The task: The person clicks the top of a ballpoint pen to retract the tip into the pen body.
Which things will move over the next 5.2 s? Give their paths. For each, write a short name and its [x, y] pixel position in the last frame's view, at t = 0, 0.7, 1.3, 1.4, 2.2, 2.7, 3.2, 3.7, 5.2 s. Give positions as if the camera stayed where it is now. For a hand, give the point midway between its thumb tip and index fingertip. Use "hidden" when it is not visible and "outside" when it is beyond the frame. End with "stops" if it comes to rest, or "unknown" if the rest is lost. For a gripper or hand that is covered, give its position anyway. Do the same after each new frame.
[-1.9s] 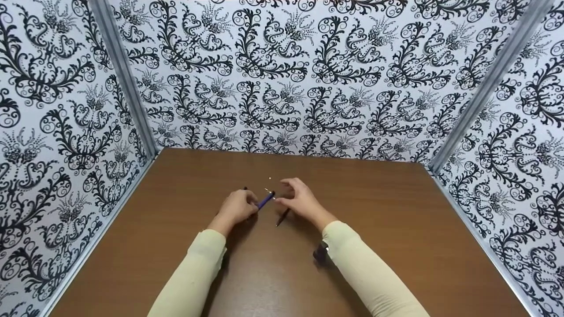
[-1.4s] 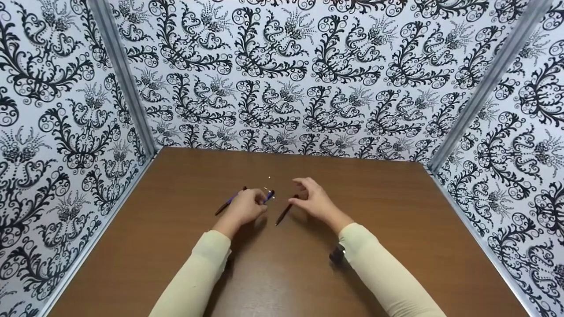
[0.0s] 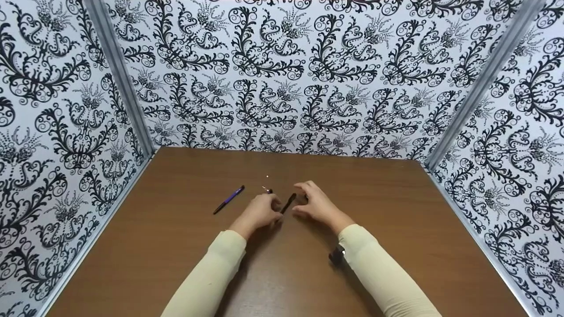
black ballpoint pen: [285, 208] [286, 207] [286, 206] [286, 206] [291, 197] [295, 192] [296, 186] [299, 183] [302, 182]
left hand: [283, 212] [286, 213] [286, 215] [286, 215] [289, 206] [294, 203] [297, 198] [300, 195] [303, 193]
right hand: [295, 199] [295, 199] [296, 199] [296, 199] [300, 188] [303, 181] [302, 172] [302, 168] [303, 166]

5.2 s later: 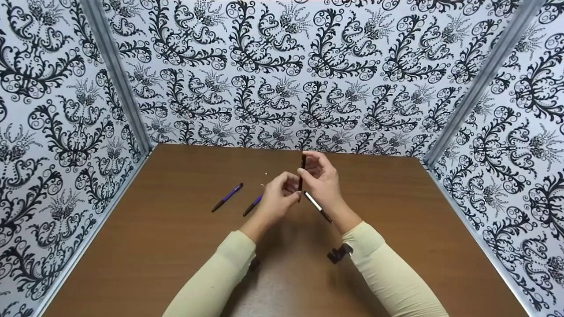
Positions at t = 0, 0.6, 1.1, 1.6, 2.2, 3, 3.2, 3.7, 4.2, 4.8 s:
black ballpoint pen: [301, 180] [301, 181] [301, 180] [301, 179] [301, 180] [290, 181] [289, 183] [286, 187] [281, 191] [277, 196]
left hand: [302, 190] [302, 192] [301, 192] [301, 192] [300, 193] [289, 194] [288, 195] [283, 199] [278, 202] [273, 207]
right hand: [302, 164] [300, 166] [301, 164] [302, 164] [306, 166] [304, 182] [304, 184] stops

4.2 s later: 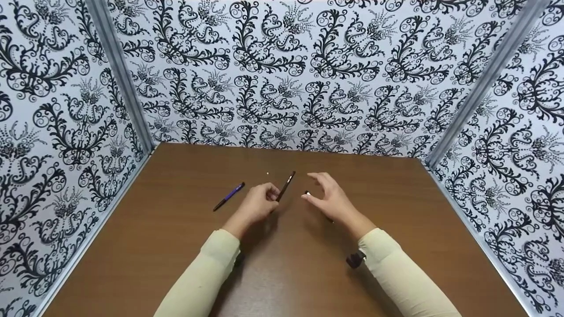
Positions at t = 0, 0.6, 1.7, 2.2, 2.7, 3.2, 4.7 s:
black ballpoint pen: [283, 191] [278, 196] [275, 201] stops
left hand: [280, 202] [275, 207] [269, 211] [268, 213] [267, 212] [269, 211] [287, 204]
right hand: [306, 188] [308, 188] [300, 196] [295, 196] [297, 195] [298, 194] [319, 200]

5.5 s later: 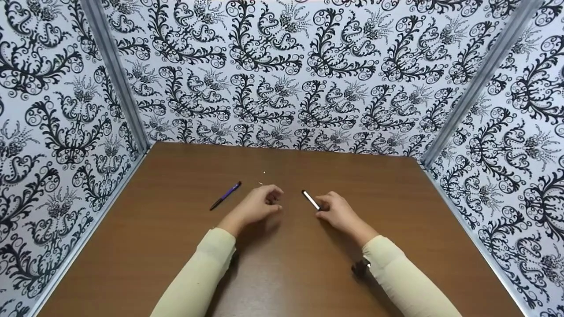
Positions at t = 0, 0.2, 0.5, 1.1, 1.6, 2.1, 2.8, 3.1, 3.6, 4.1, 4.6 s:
white and black ballpoint pen: [315, 204] [315, 204] [315, 204] [314, 204] [314, 199] [313, 189] [303, 186] [299, 183] [293, 180] stops
left hand: [284, 204] [285, 204] [285, 205] [284, 204] [284, 204] [286, 199] [287, 185] [287, 177] [287, 171] stops
right hand: [317, 210] [317, 211] [318, 212] [320, 213] [320, 207] [317, 198] [306, 195] [302, 192] [295, 189] stops

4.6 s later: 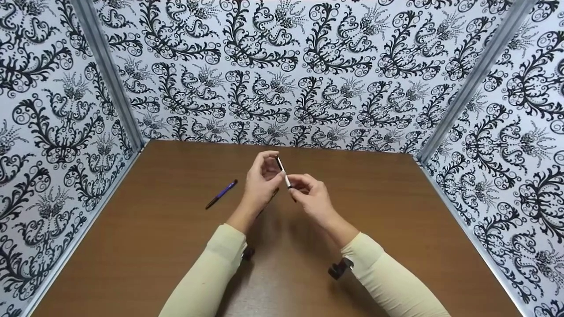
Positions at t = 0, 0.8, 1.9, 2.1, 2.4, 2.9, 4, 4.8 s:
white and black ballpoint pen: [286, 179] [288, 178] [289, 178] [290, 178] [292, 180] [296, 182] [304, 191] [306, 197]
left hand: [283, 167] [284, 164] [286, 166] [287, 167] [287, 170] [285, 175] [274, 185] [273, 187]
right hand: [289, 187] [290, 186] [292, 188] [293, 188] [295, 190] [299, 191] [310, 200] [313, 205]

